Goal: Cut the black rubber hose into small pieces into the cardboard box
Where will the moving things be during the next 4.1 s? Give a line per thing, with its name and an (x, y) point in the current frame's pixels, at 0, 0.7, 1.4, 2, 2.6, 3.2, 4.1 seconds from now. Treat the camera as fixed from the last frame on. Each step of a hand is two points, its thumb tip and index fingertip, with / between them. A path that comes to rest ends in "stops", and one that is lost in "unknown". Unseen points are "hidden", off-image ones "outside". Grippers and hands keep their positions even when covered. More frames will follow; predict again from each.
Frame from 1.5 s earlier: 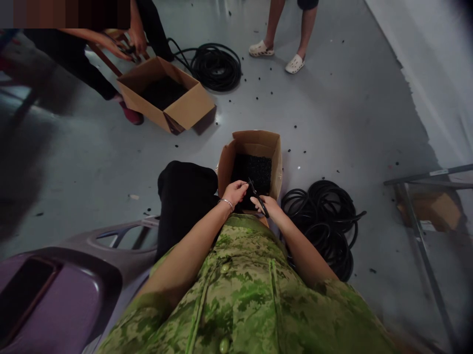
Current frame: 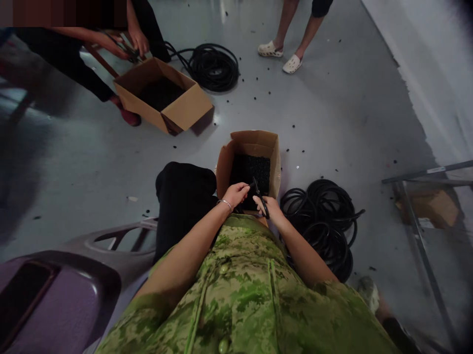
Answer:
right hand: (253, 196)/(257, 207) (248, 202)/(255, 214) (251, 199)/(254, 211) (248, 202)/(254, 213) (251, 204)/(256, 215) (252, 205)/(257, 215) (253, 205)/(260, 217)

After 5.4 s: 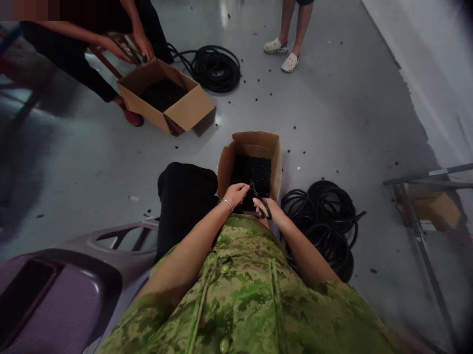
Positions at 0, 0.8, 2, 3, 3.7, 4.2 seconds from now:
right hand: (253, 199)/(254, 207) (253, 203)/(260, 215) (253, 205)/(261, 214) (254, 206)/(263, 216) (254, 205)/(260, 214) (252, 198)/(257, 208)

